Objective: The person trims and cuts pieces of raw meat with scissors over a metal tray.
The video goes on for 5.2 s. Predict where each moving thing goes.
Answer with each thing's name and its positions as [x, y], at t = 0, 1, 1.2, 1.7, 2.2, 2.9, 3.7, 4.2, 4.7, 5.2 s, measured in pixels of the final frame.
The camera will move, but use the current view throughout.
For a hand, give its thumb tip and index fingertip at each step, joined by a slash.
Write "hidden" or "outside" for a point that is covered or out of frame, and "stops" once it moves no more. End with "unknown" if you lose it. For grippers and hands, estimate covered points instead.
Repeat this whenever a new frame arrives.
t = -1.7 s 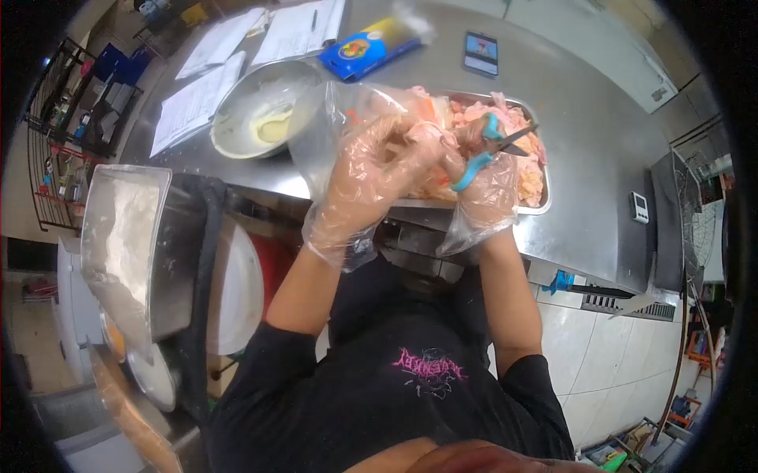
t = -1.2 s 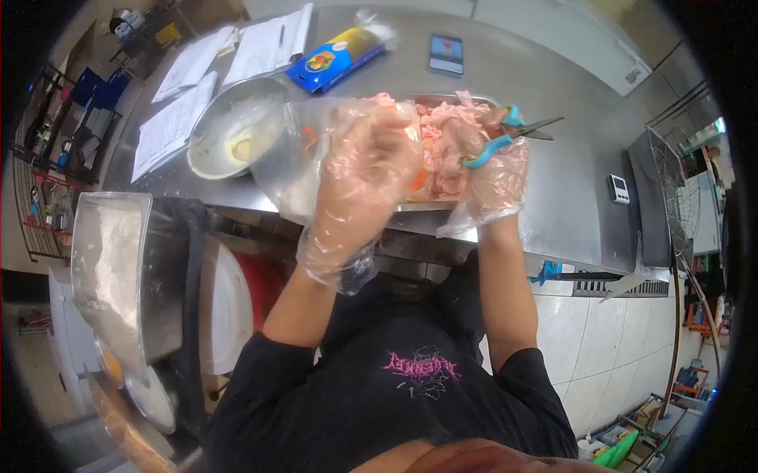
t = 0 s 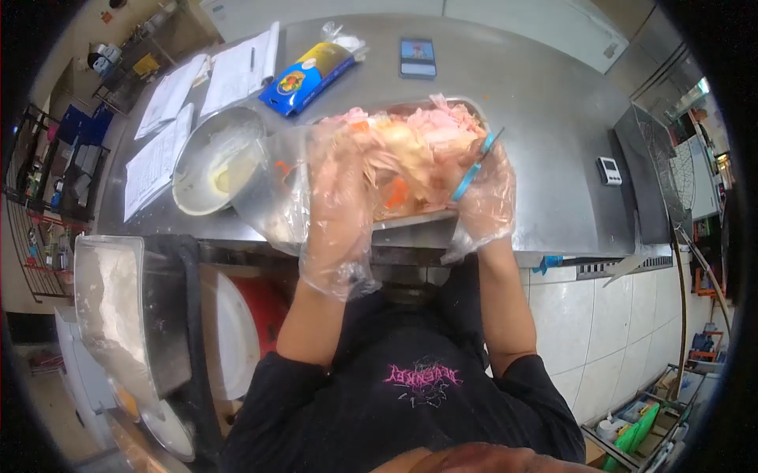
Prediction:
blue-handled scissors: [483, 156] [511, 159] [503, 166] [460, 175] [503, 156] [508, 136] [472, 217] [436, 241] [450, 236] [453, 242]
piece of raw chicken skin: [403, 154] [429, 166] [429, 164] [415, 159] [435, 163] [447, 149] [406, 163] [426, 179] [441, 197] [446, 209]
left hand: [357, 146]/[369, 128] [434, 171]/[425, 152] [427, 166]/[426, 168] [379, 138]/[386, 129] [405, 140]/[403, 133] [454, 164]/[438, 122] [371, 151]/[428, 146] [405, 170]/[446, 172] [440, 202]/[438, 216] [449, 221]/[436, 232]
right hand: [441, 165]/[464, 149] [448, 161]/[474, 146] [440, 176]/[462, 142] [447, 185]/[458, 159] [441, 178]/[455, 140] [454, 162]/[477, 135] [436, 242]/[448, 211] [430, 277]/[439, 285] [443, 269]/[442, 272] [448, 286]/[449, 275]

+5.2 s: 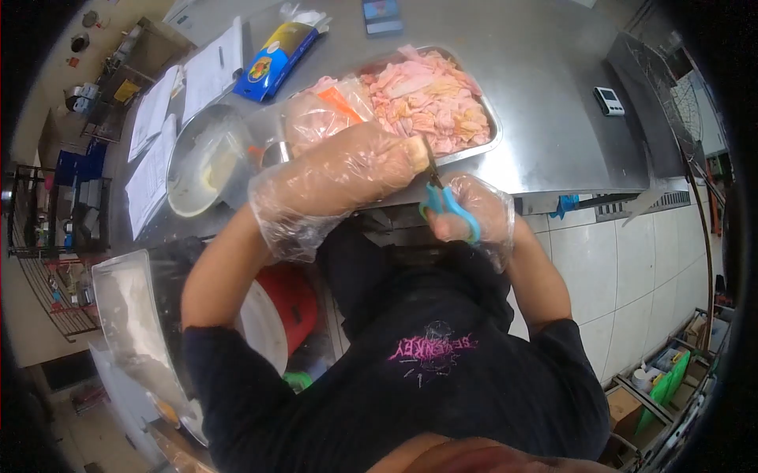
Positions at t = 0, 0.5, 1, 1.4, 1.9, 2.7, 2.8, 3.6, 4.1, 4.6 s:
blue-handled scissors: [437, 189] [428, 174] [427, 144] [457, 124] [480, 119] [521, 96] [504, 84] [478, 103] [424, 198] [428, 189]
piece of raw chicken skin: [415, 154] [412, 148] [400, 124] [392, 111] [411, 112] [404, 106] [407, 113] [407, 122] [370, 124] [410, 155]
left hand: [418, 165]/[412, 181] [410, 161]/[381, 171] [397, 139]/[373, 142] [384, 128]/[377, 122] [398, 130]/[404, 130] [351, 106]/[347, 105] [351, 109]/[345, 95] [367, 146]/[357, 114] [327, 136]/[370, 116] [413, 159]/[426, 162]
right hand: [435, 237]/[443, 227] [428, 194]/[430, 219] [448, 130]/[421, 185] [463, 117]/[436, 166] [419, 131]/[441, 98] [447, 98]/[470, 82] [436, 93]/[459, 73] [433, 114]/[464, 82] [404, 241]/[413, 220] [419, 226]/[407, 228]

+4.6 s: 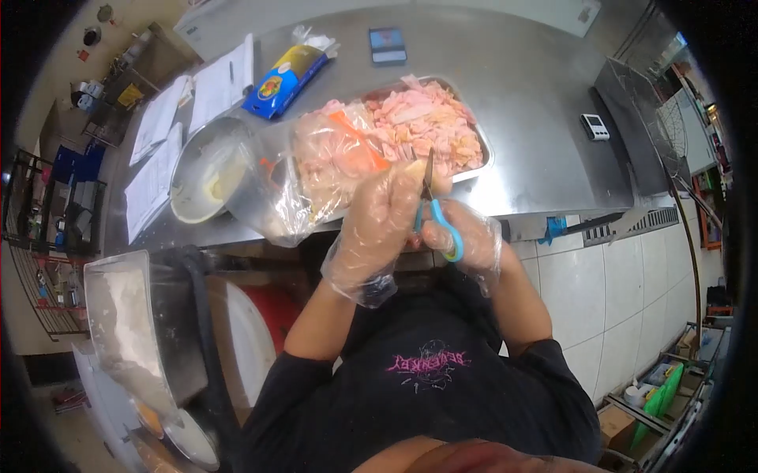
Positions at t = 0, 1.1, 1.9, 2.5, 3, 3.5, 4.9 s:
blue-handled scissors: [430, 203] [463, 186] [472, 176] [428, 160] [493, 134] [499, 131] [425, 213]
piece of raw chicken skin: [415, 173] [402, 134] [391, 139] [415, 140] [416, 142] [418, 145] [415, 165]
left hand: [418, 176]/[428, 181] [401, 132]/[397, 128] [396, 151]/[397, 140] [402, 138]/[392, 141] [392, 144]/[376, 137] [392, 128]/[383, 119] [402, 167]/[426, 154]
right hand: [423, 233]/[408, 241] [434, 201]/[428, 219] [415, 176]/[432, 149] [422, 152]/[434, 136] [449, 140]/[464, 130] [451, 135]/[466, 124] [410, 245]/[417, 251]

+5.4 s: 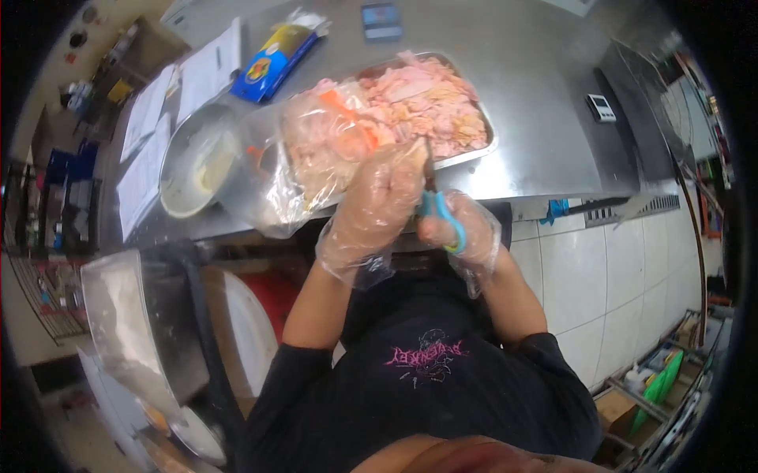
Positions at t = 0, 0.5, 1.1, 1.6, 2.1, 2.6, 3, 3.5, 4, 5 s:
blue-handled scissors: [432, 195] [459, 177] [504, 176] [490, 180] [362, 133] [407, 65] [429, 141] [395, 153] [432, 124] [445, 109]
clear plastic bag of raw meat: [306, 154] [306, 154] [306, 154] [306, 154] [311, 146] [329, 133] [302, 146] [276, 162] stops
piece of raw chicken skin: [415, 154] [440, 176] hidden hidden hidden hidden hidden hidden hidden hidden
piece of raw chicken skin: hidden hidden hidden hidden hidden hidden hidden [320, 134] [344, 119] [368, 118]
left hand: [417, 167]/[419, 172] [436, 195]/[434, 183] [368, 85]/[361, 63] [356, 89]/[362, 62] [291, 167]/[295, 157] [326, 148]/[327, 132] [285, 151]/[285, 148] [320, 127]/[324, 137] [358, 123]/[347, 119] [354, 119]/[340, 103]
right hand: [423, 222]/[430, 234] [483, 192]/[440, 213] [520, 180]/[464, 218] [490, 189]/[458, 216] [358, 139]/[377, 110] [413, 88]/[423, 54] [395, 152]/[413, 126] [364, 155]/[378, 106] [385, 134]/[402, 123] [396, 125]/[413, 103]

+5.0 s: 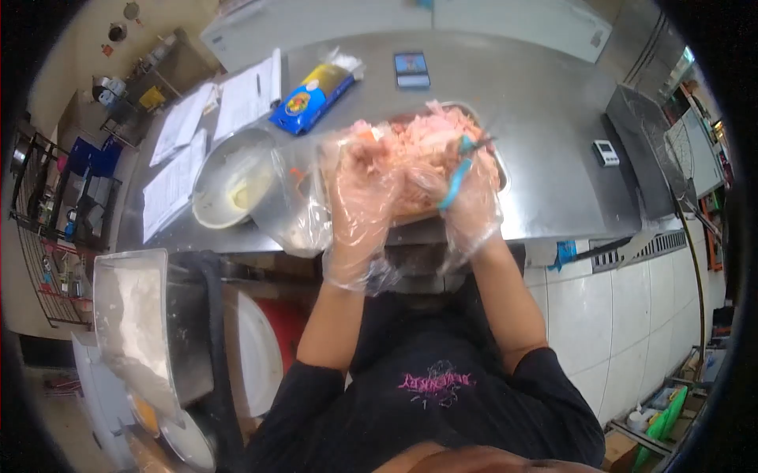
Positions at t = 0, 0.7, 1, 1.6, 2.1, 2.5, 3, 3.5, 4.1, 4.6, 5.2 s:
blue-handled scissors: [467, 156] [466, 160] [455, 159] [500, 135] [488, 128] [501, 132] [499, 136] [509, 145] [513, 148] [501, 170] [536, 172]
piece of raw chicken skin: [403, 160] [400, 168] [397, 165] [429, 174] [438, 169] [445, 176] [437, 180] [433, 174] [424, 176] [424, 175] [441, 183]
left hand: [392, 158]/[380, 144] [379, 149]/[368, 133] [372, 137]/[371, 127] [381, 166]/[384, 149] [434, 170]/[408, 137] [425, 170]/[393, 135] [421, 178]/[401, 142] [375, 158]/[372, 139] [366, 154]/[371, 144] [385, 154]/[376, 146] [400, 167]/[395, 156]
right hand: [425, 167]/[440, 149] [416, 186]/[437, 157] [413, 168]/[442, 118] [457, 139]/[464, 127] [436, 132]/[444, 121] [461, 129]/[461, 130] [458, 137]/[456, 129] [472, 145]/[471, 132] [469, 144]/[481, 140] [449, 186]/[469, 156] [484, 177]/[506, 159]

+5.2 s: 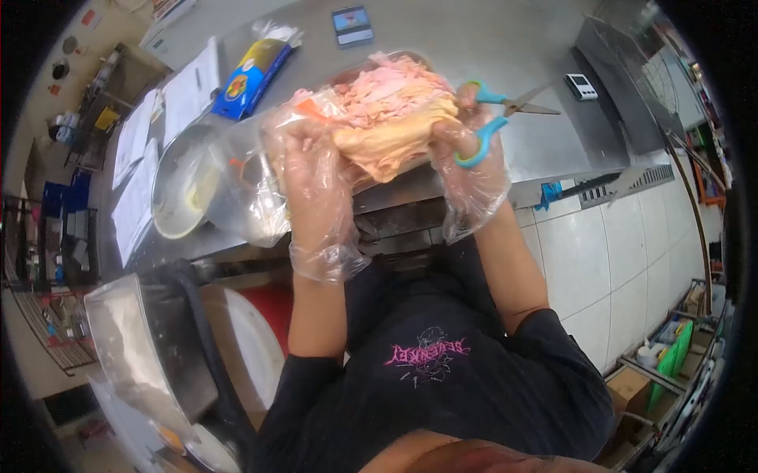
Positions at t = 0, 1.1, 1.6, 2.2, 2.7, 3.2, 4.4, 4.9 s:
blue-handled scissors: [502, 112] [489, 134] [409, 199] [406, 185] [408, 177] [404, 151] [436, 111] [426, 57]
piece of raw chicken skin: [388, 142] [390, 133] [383, 139] [386, 149] [387, 142] [381, 137] [374, 112] [391, 97]
left hand: [337, 133]/[330, 122] [337, 127]/[380, 121] [352, 143]/[382, 140] [377, 182]/[385, 145] [388, 156]/[390, 148] [375, 153]/[373, 141] [339, 84]/[335, 74] [374, 77]/[382, 55]
right hand: [439, 126]/[464, 101] [419, 143]/[456, 110] [397, 244]/[400, 242] [399, 223]/[402, 226] [410, 214]/[418, 226] [419, 173]/[405, 202] [409, 134]/[414, 95] [399, 80]/[410, 52]

